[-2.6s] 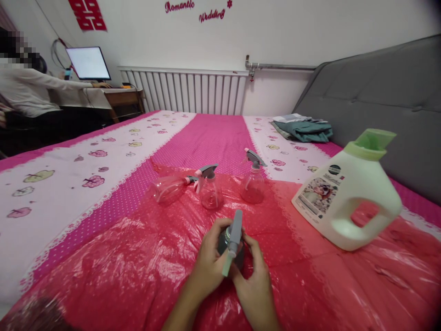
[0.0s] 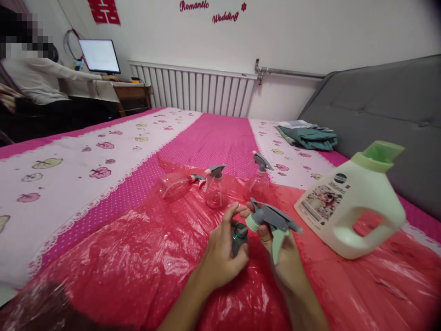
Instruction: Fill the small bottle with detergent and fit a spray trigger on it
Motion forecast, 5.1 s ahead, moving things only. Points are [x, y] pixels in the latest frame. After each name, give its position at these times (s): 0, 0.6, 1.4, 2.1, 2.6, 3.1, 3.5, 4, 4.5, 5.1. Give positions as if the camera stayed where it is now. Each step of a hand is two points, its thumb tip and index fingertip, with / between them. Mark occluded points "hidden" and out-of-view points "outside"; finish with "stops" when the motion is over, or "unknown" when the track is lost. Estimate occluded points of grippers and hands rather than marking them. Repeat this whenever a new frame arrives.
small translucent green bottle: [238, 246] [237, 248] [240, 257] [240, 255] [239, 250] [240, 254] stops
gray and green spray trigger: [271, 221] [240, 222] [239, 221] [242, 221] [245, 217] [241, 217] [240, 218] [241, 215] [244, 216] [248, 213]
left hand: [245, 245]/[238, 205] [243, 245]/[245, 212] [245, 232]/[245, 238] [246, 234]/[249, 233] [248, 237]/[244, 222] [241, 229]/[247, 224] [244, 232]/[240, 226] [242, 228]/[246, 231] [243, 232]/[243, 216] [238, 234]/[239, 214]
right hand: [253, 224]/[246, 214] [233, 227]/[239, 220] [249, 234]/[246, 235] [250, 225]/[249, 217] [258, 218]/[256, 217] [253, 218]/[251, 219] [251, 220]/[249, 221] [246, 223]/[251, 214] [237, 226]/[240, 214] [241, 223]/[241, 218]

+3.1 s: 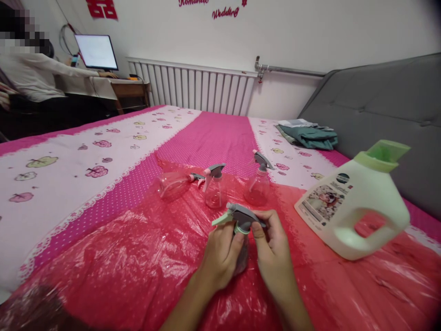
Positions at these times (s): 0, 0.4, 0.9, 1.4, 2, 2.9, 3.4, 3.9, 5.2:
left hand: [241, 230]/[247, 224] [244, 233]/[240, 226] [243, 229]/[246, 231] [243, 233]/[243, 216] [238, 236]/[239, 214] [237, 236]/[238, 215] [239, 233]/[246, 212] [237, 233]/[247, 217] [243, 234]/[237, 223]
right hand: [254, 219]/[252, 219] [252, 221]/[250, 221] [247, 224]/[252, 214] [237, 227]/[240, 214] [241, 223]/[241, 218] [238, 227]/[242, 225] [239, 228]/[240, 228] [239, 228]/[242, 228] [251, 221]/[252, 217]

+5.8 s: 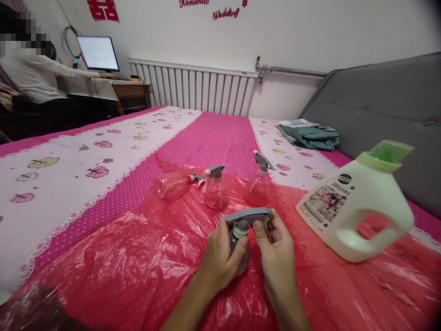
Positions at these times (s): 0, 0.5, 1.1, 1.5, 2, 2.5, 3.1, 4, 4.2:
gray and green spray trigger: [247, 218] [253, 218] [254, 216] [252, 219] [255, 225] [254, 226] [251, 233] [256, 229] [247, 232]
left hand: [245, 234]/[239, 229] [250, 235]/[243, 230] [252, 238]/[248, 228] [242, 231]/[245, 225] [241, 229]/[245, 233] [239, 232]/[241, 214] [247, 241]/[249, 227] [252, 235]/[252, 235] [249, 233]/[252, 236]
right hand: [254, 217]/[253, 214] [259, 216]/[258, 213] [261, 217]/[261, 215] [255, 222]/[258, 222] [247, 228]/[251, 219] [244, 229]/[243, 220] [239, 232]/[245, 223] [273, 236]/[254, 221] [249, 237]/[245, 217]

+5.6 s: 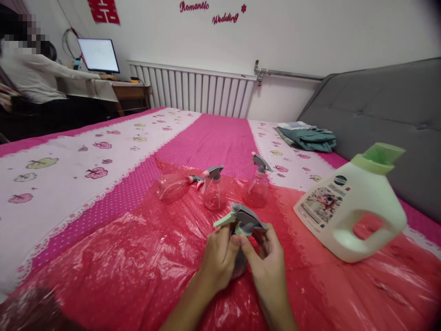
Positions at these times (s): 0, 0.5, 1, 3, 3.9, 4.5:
left hand: [237, 232]/[243, 228] [235, 230]/[238, 246] [241, 234]/[241, 239] [238, 234]/[242, 219] [235, 231]/[247, 225] [241, 234]/[246, 226]

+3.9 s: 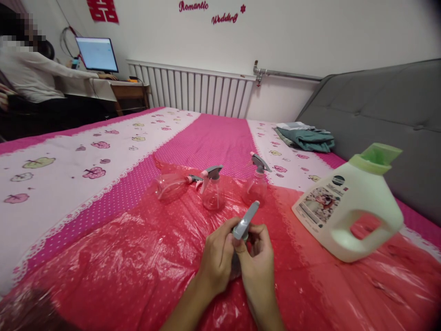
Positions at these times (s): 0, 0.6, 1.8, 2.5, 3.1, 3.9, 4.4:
gray and green spray trigger: [245, 222] [242, 221] [251, 232] [257, 231] [274, 225] [247, 221] [251, 226]
left hand: [234, 231]/[246, 225] [239, 234]/[245, 227] [231, 234]/[243, 221] [231, 238]/[237, 215] [232, 235]/[239, 216] [233, 232]/[235, 215] [233, 230]/[241, 225]
right hand: [233, 233]/[241, 233] [245, 232]/[252, 228] [234, 232]/[239, 227] [237, 229]/[233, 225] [256, 220]/[251, 216] [234, 223]/[233, 219] [235, 229]/[233, 224]

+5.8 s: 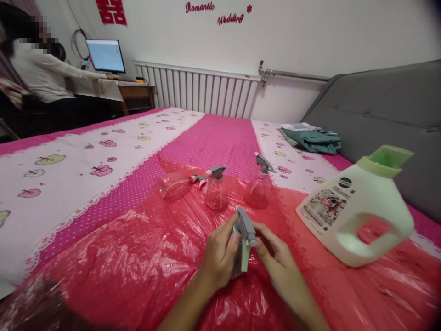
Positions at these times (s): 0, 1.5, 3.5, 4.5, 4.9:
small translucent green bottle: [237, 260] [234, 259] [238, 265] [248, 258] [252, 248]
gray and green spray trigger: [245, 230] [236, 224] [238, 245] [249, 224] [278, 199]
left hand: [237, 229]/[246, 217] [225, 228]/[243, 237] [259, 262]/[270, 255] [261, 259]/[260, 232] [223, 229]/[226, 218]
right hand: [253, 235]/[242, 220] [233, 231]/[244, 219] [223, 261]/[223, 245] [230, 262]/[242, 231] [248, 241]/[258, 224]

